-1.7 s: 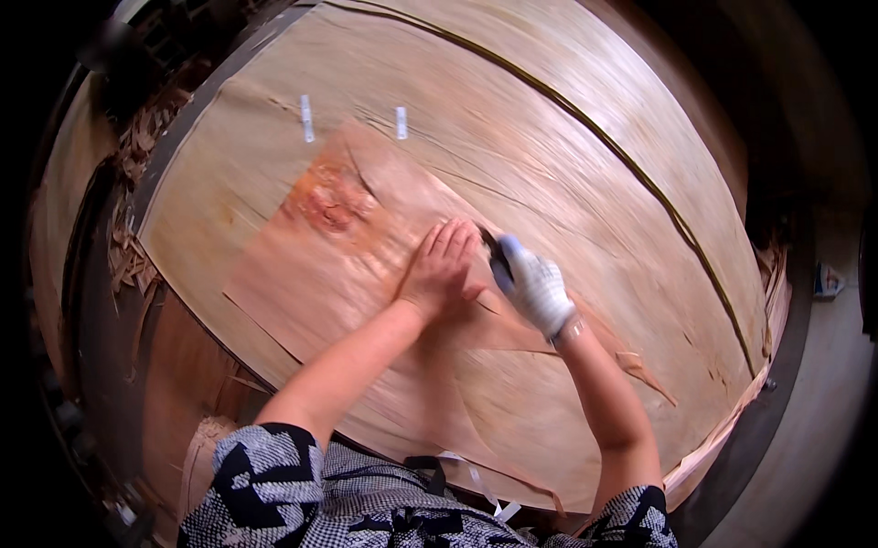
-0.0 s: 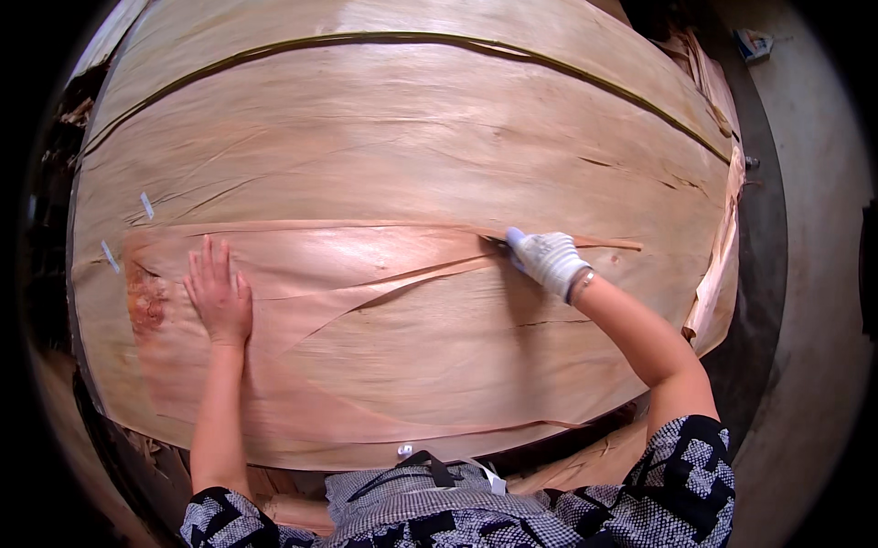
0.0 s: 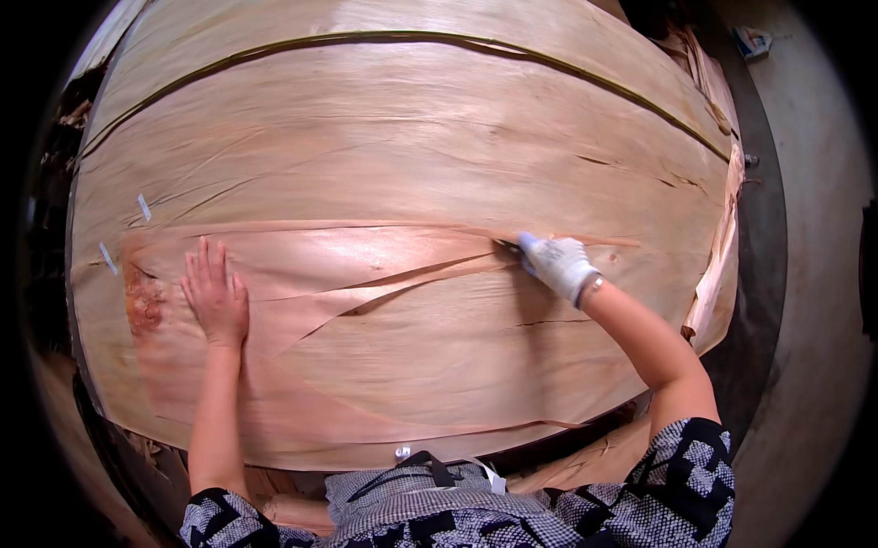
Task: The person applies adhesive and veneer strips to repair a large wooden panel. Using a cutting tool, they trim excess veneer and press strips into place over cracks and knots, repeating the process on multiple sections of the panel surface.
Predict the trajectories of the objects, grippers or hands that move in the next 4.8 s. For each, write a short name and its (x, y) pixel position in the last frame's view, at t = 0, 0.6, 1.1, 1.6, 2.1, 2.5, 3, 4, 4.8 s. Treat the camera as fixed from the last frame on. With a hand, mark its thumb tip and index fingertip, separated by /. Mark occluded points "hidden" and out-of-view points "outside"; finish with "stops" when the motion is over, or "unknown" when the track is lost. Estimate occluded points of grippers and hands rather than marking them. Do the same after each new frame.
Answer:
black cutting knife: (510, 247) (562, 194) (663, 445) (552, 430) outside outside (641, 479) (644, 276) (595, 255)
pink veneer sheet with a red knot: (261, 315) (273, 311) (236, 329) (237, 337) (225, 338) stops
white adhesive tape strip: (487, 473) (487, 473) (487, 473) (487, 473) (487, 473) (450, 481) (550, 420) (602, 311) (564, 313)
left hand: (232, 278)/(219, 244) (236, 270)/(222, 236) (209, 241)/(188, 206) (147, 380)/(111, 363) (233, 481)/(210, 462) (313, 488)/(315, 468) (542, 512)/(551, 501) (578, 261)/(582, 225) (575, 271)/(587, 249)
right hand: (530, 256)/(532, 246) (548, 216)/(579, 164) (658, 431)/(699, 411) (548, 440)/(554, 430) outside outside (636, 486)/(626, 469) (629, 278)/(625, 279) (584, 263)/(586, 265)

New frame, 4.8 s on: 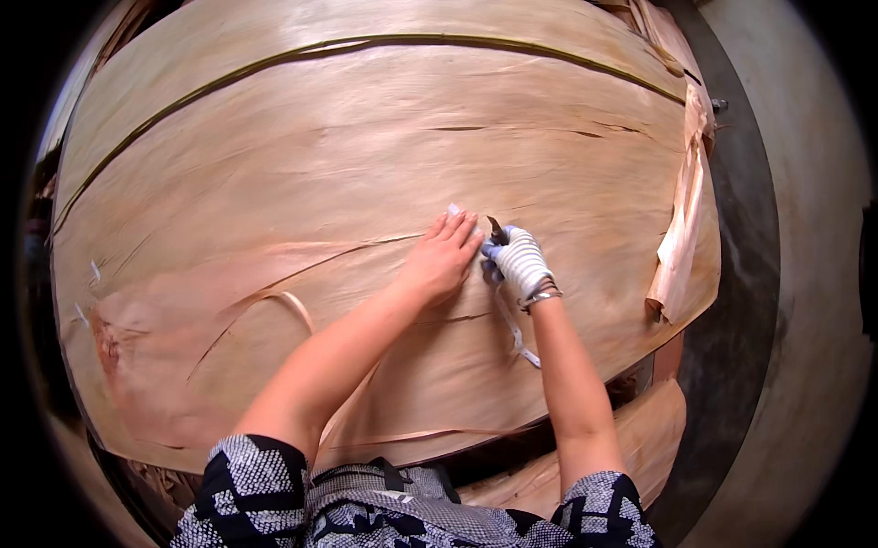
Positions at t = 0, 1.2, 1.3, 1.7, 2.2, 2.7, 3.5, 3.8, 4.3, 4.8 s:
black cutting knife: (498, 234) (375, 228) (388, 239) (425, 229) (563, 325) (196, 424) (105, 312) (98, 309) (170, 424) (200, 458)
pink veneer sheet with a red knot: (171, 363) (171, 363) (171, 363) (171, 363) (165, 377) (184, 376) (207, 442) stops
long leaf-shaped veneer patch: (226, 277) (226, 277) (226, 277) (226, 277) (226, 277) (226, 277) (226, 277) (192, 295) (206, 294) (208, 285)
white adhesive tape strip: (501, 301) (373, 243) (379, 243) (443, 264) (592, 232) (273, 405) (145, 296) (143, 260) (202, 308) (247, 350)
left hand: (465, 257)/(477, 230) (338, 270)/(331, 231) (343, 270)/(338, 230) (367, 285)/(375, 257) (127, 340)/(117, 319) (159, 365)/(162, 352) (128, 339)/(116, 314) (108, 322)/(103, 316) (133, 315)/(108, 288) (144, 313)/(130, 286)
right hand: (484, 246)/(490, 248) (353, 246)/(364, 250) (374, 259)/(385, 259) (418, 230)/(420, 226) (537, 312)/(531, 296) (196, 411)/(184, 397) (101, 320)/(107, 321) (91, 296)/(98, 294) (144, 375)/(157, 359) (172, 414)/(186, 399)

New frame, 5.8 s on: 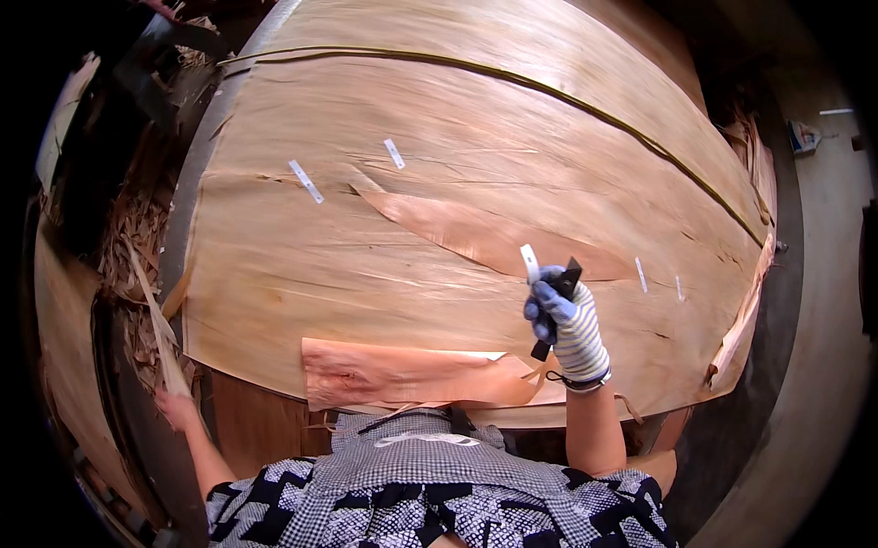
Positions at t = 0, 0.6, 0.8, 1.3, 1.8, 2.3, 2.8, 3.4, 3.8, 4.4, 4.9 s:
black cutting knife: (558, 304) (400, 194) (399, 202) (455, 220) (563, 243) (593, 285) (634, 321) (503, 267) (491, 354) (617, 472) (661, 465)
pink veneer sheet with a red knot: (405, 377) (405, 377) (405, 377) (405, 377) (405, 377) (405, 377) (405, 377) (405, 377) (405, 377) (600, 372) (724, 412)
white adhesive tape strip: (530, 263) (370, 188) (373, 200) (454, 211) (548, 240) (576, 295) (619, 312) (497, 274) (458, 378) (517, 480) (682, 428)
long pale veneer offcut: (159, 329) (179, 281) (179, 281) (179, 281) hidden hidden hidden hidden hidden hidden hidden
left hand: (165, 387)/(154, 382) (372, 225)/(377, 205) (343, 206)/(340, 182) (366, 229)/(383, 205) (488, 231)/(497, 211) (569, 297)/(583, 278) (509, 282)/(517, 249) (478, 288)/(493, 264) (505, 294)/(519, 271) (592, 380)/(596, 375) (717, 382)/(722, 379)
right hand: (540, 283)/(536, 281) (379, 196)/(381, 202) (382, 207)/(385, 212) (447, 219)/(453, 221) (549, 237)/(547, 247) (578, 283)/(576, 292) (625, 326)/(622, 309) (507, 273)/(510, 273) (490, 358)/(499, 349) (614, 469)/(611, 469) (662, 462)/(662, 459)

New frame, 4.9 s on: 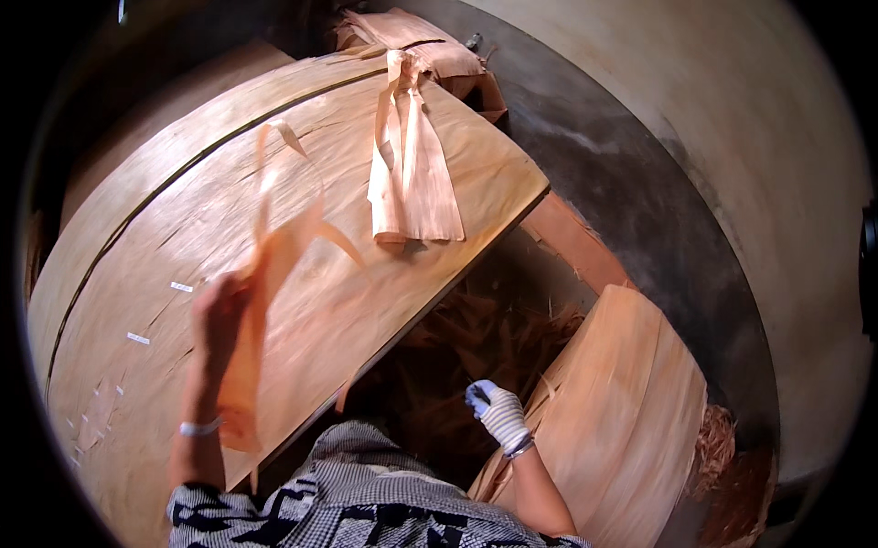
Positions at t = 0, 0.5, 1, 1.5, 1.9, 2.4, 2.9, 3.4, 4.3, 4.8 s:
black cutting knife: (480, 396) (593, 366) (576, 238) (564, 217) (542, 220) (533, 209) (495, 196) (484, 221) (447, 154) (426, 221)
pink veneer sheet with a red knot: (250, 322) (279, 219) (338, 177) (338, 177) (288, 240) (277, 296) (414, 275) (421, 243) (407, 234) (410, 246)
split pink veneer sheet with frayed strips: (409, 164) (409, 164) (419, 156) (330, 99) (321, 142) stops
white adhesive tape strip: (200, 426) (281, 276) (411, 246) (305, 137) (317, 322) (333, 341) (516, 339) (459, 328) (456, 350) (465, 345)
left hand: (245, 297)/(243, 285) (304, 194)/(285, 171) (442, 183)/(441, 180) (322, 41)/(313, 39) (270, 242)/(242, 234) (286, 293)/(283, 293) (445, 268)/(440, 269) (379, 269)/(356, 276) (389, 288)/(389, 297) (389, 298)/(386, 306)
right hand: (471, 396)/(472, 389) (585, 366)/(583, 369) (572, 240)/(570, 239) (558, 220)/(557, 221) (542, 226)/(539, 226) (535, 216)/(531, 216) (499, 200)/(492, 202) (486, 226)/(472, 229) (446, 167)/(442, 161) (429, 225)/(420, 221)

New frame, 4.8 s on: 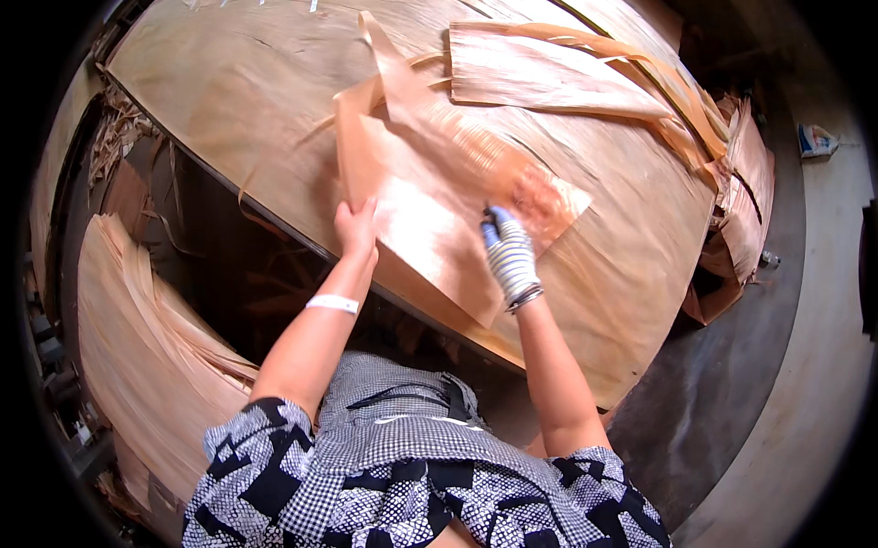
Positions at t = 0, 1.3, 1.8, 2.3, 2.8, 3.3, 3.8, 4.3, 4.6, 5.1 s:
black cutting knife: (491, 219) (490, 288) (453, 202) (464, 267) (448, 252) (444, 253) (376, 268) (439, 366) (519, 311) (501, 297)
pink veneer sheet with a red knot: (446, 205) (434, 202) (434, 202) (434, 202) (440, 172) (276, 66) (275, 96) stops
white adhesive tape strip: (333, 303) (328, 278) (326, 280) (327, 272) (305, 217) (156, 222) (346, 273) (411, 368) (506, 302) (494, 290)
left hand: (373, 197)/(366, 198) (409, 201)/(390, 157) (404, 206)/(396, 160) (405, 201)/(395, 154) (377, 93)/(350, 67) (165, 107)/(139, 107) (461, 214)/(471, 205) (462, 229)/(473, 220) (465, 290)/(483, 279) (466, 303)/(491, 284)
right hand: (486, 225)/(489, 211) (502, 296)/(506, 292) (463, 214)/(464, 214) (469, 275)/(476, 272) (455, 266)/(460, 265) (452, 262)/(451, 259) (372, 282)/(369, 254) (418, 365)/(422, 355) (503, 307)/(505, 298) (488, 292)/(484, 298)

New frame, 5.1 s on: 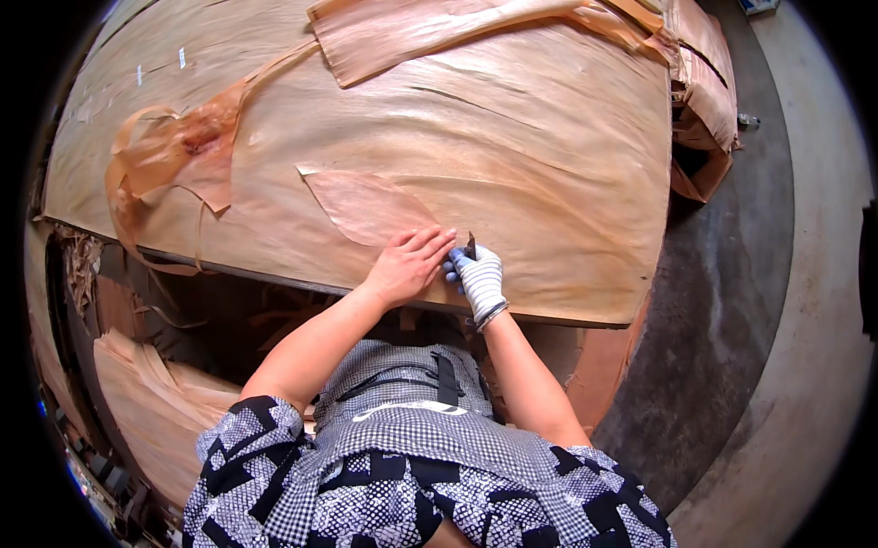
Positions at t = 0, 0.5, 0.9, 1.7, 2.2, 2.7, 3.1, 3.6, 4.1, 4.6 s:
black cutting knife: (471, 248) (472, 219) (360, 165) (428, 242) (471, 305) (529, 249) (574, 246) (522, 333) (581, 349) (669, 364)
large pale veneer panel: (336, 116) (336, 116) (336, 116) (336, 116) (336, 116) (354, 108) (351, 80) (350, 110) (367, 106) (367, 106)
white adhesive tape strip: (454, 247) (448, 224) (327, 173) (380, 245) (380, 245) (380, 245) (380, 245) (380, 245) (380, 245) hidden
leaf-shaped tan veneer offcut: hidden hidden hidden hidden hidden hidden (380, 208) (351, 334) hidden hidden
left hand: (435, 269)/(452, 241) (340, 210)/(344, 191) (325, 201)/(327, 177) (272, 162)/(274, 135) (178, 294)/(163, 268) (387, 308)/(383, 289) (388, 216)/(362, 196) (374, 359)/(357, 337) (498, 268)/(497, 233) (590, 246)/(593, 219)
right hand: (454, 248)/(454, 256) (449, 219)/(452, 223) (339, 174)/(342, 185) (405, 247)/(416, 250) (460, 307)/(468, 284) (531, 245)/(532, 242) (574, 235)/(573, 231) (521, 330)/(518, 320) (579, 351)/(577, 340) (669, 363)/(670, 358)

